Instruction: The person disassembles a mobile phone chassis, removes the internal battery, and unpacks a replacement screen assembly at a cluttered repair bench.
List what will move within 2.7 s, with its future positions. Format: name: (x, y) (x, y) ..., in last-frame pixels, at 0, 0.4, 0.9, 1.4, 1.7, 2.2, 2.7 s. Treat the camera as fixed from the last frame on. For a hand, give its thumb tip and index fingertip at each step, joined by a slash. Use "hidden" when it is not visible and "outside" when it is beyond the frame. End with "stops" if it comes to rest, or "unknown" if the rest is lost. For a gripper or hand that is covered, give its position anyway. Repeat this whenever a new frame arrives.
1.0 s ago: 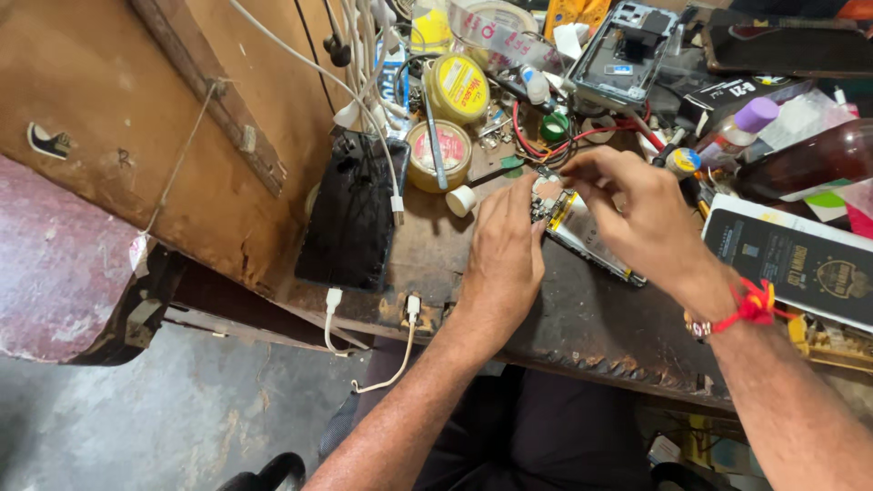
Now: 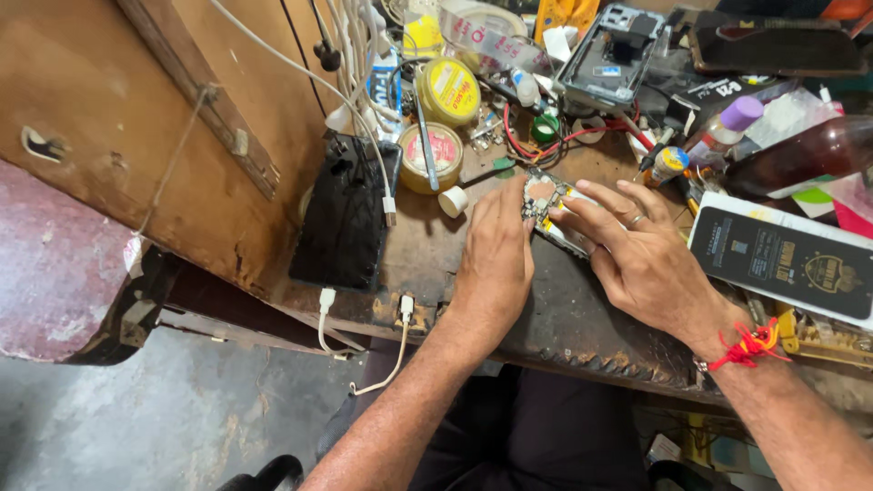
black phone screen with gold emblem: (783, 265) (783, 265) (783, 265) (817, 258) (810, 265) outside outside
white combo LCD box: (786, 263) (786, 263) (786, 263) (786, 263) (786, 263) (831, 271) (828, 274)
left hand: (526, 223)/(521, 175) (529, 226)/(522, 177) (551, 241)/(556, 191) (752, 282)/(804, 217) (738, 287)/(810, 212) (843, 234)/outside outside
right hand: (587, 242)/(567, 198) (592, 246)/(568, 212) (717, 251)/(721, 211) outside outside (817, 322)/outside (809, 325)/(864, 228)

